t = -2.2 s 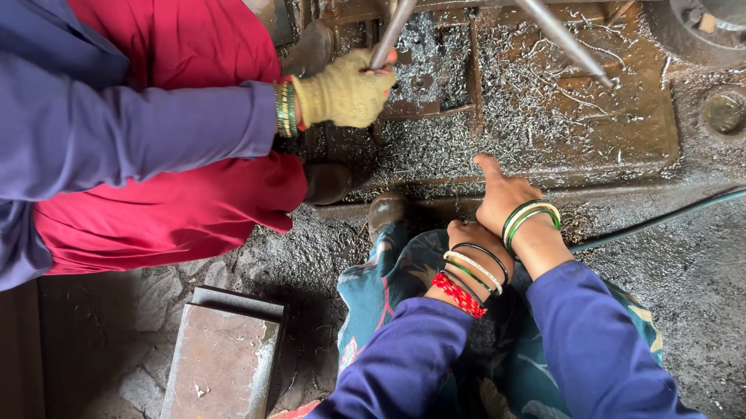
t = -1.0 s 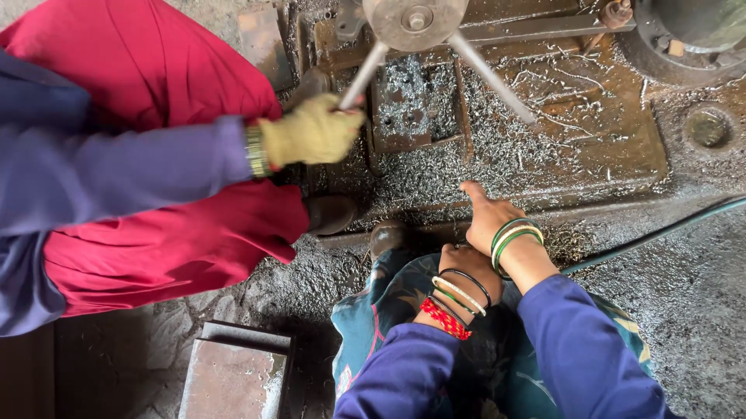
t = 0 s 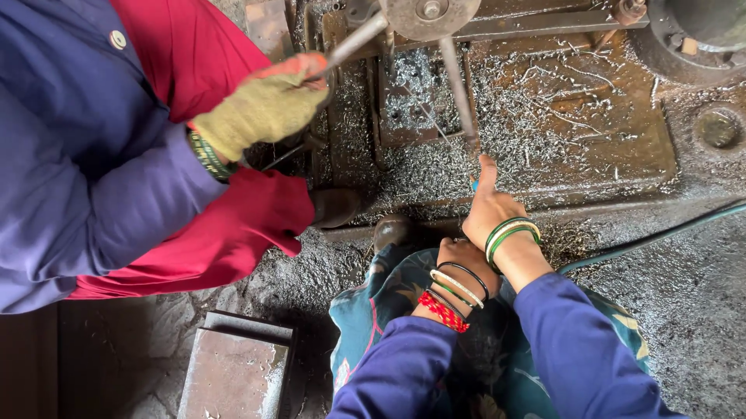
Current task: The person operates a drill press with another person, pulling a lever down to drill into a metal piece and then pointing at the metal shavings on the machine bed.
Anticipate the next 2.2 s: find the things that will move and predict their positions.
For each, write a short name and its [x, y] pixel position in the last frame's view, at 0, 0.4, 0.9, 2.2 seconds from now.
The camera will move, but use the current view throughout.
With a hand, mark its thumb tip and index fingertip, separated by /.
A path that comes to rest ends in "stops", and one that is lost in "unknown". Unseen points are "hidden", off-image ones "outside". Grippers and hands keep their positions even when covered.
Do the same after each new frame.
teal coolant hose: [641, 242] [647, 248] stops
left hand: [489, 270]/[485, 265] [477, 265]/[466, 251] [370, 81]/[350, 60] [278, 36]/[264, 31]
right hand: [477, 220]/[492, 154] [479, 217]/[492, 159] [469, 214]/[480, 167] [488, 213]/[499, 163]

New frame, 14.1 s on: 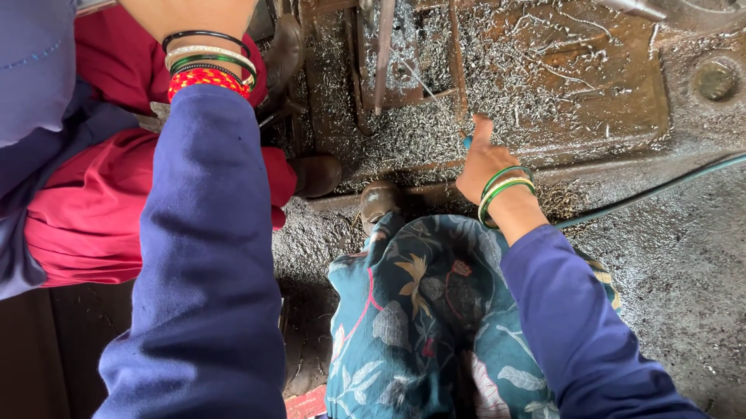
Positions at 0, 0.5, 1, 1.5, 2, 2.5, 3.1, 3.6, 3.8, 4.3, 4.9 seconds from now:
teal coolant hose: [641, 196] [643, 193] [663, 185] [694, 177] [696, 182] [698, 179] hidden hidden hidden hidden hidden
right hand: [477, 175]/[486, 119] [478, 172]/[487, 116] [476, 168]/[488, 110] [475, 161]/[487, 105] stops

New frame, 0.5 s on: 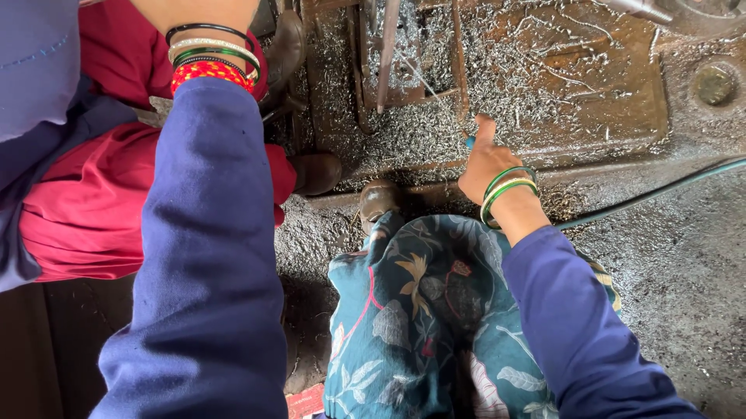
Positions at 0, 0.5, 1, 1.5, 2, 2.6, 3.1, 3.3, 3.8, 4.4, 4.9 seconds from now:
teal coolant hose: [641, 198] [661, 190] [691, 182] [693, 188] [695, 184] hidden hidden hidden hidden hidden hidden

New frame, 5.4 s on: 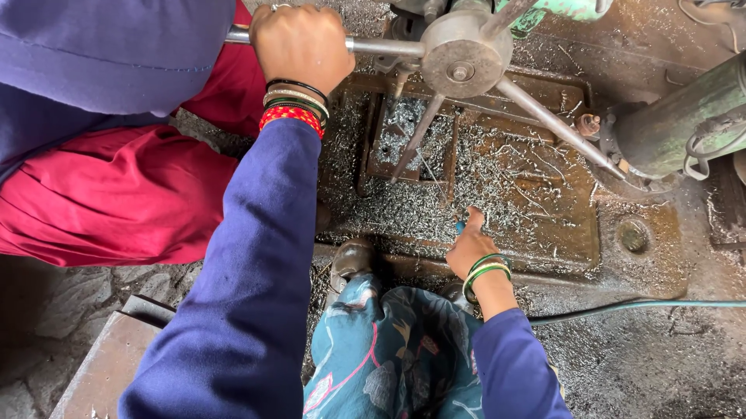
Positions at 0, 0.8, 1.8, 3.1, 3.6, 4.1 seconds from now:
left hand: [336, 45]/[321, 41] [334, 38]/[321, 30] [329, 25]/[321, 28] [338, 31]/[330, 28] [334, 38]/[326, 30] [331, 36]/[325, 29]

